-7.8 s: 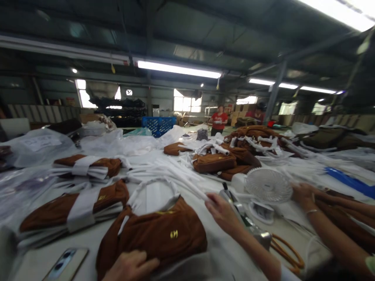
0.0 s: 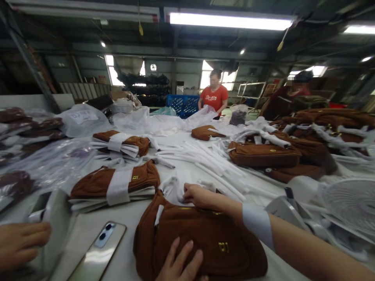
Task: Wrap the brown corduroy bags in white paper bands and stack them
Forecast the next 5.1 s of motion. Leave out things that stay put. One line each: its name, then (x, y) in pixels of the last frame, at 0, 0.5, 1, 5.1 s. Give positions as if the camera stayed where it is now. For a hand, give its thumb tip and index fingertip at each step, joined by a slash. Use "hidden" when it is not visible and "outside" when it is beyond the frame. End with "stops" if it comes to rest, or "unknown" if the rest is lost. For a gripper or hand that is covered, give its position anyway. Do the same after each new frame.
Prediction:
brown corduroy bag: (196, 238) (196, 237) (192, 220) hidden
left hand: (195, 275)/(202, 273) (196, 269)/(199, 261) (182, 222)/(191, 216) unknown
right hand: (187, 201)/(187, 204) (190, 208)/(188, 208) (191, 208)/(192, 212) unknown

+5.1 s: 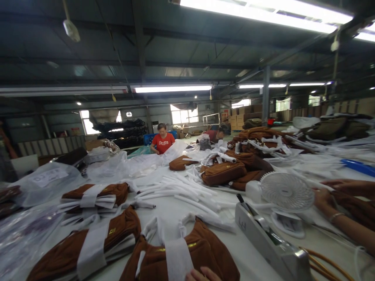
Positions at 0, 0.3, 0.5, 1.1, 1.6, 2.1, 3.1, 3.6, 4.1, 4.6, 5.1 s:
brown corduroy bag: hidden (174, 268) (174, 270) (172, 273) (172, 268) (174, 265) (176, 264) (181, 256) (172, 273) (170, 276) (169, 275)
white paper band: hidden (176, 258) (176, 266) (175, 272) (175, 277) (176, 267) (175, 251) (177, 255) (178, 267) stops

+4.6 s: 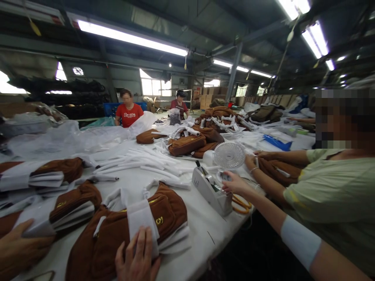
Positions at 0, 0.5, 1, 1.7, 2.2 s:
piece of clear tape: hidden (219, 181) (233, 204) (223, 213) (142, 202)
left hand: (151, 248)/(151, 227) (151, 248)/(151, 228) (151, 249)/(151, 229) (151, 250)/(150, 228) (156, 242)/(148, 224)
right hand: (221, 182)/(222, 174) (218, 181)/(220, 174) (234, 205)/(234, 205) (223, 213)/(222, 215) (147, 207)/(152, 212)

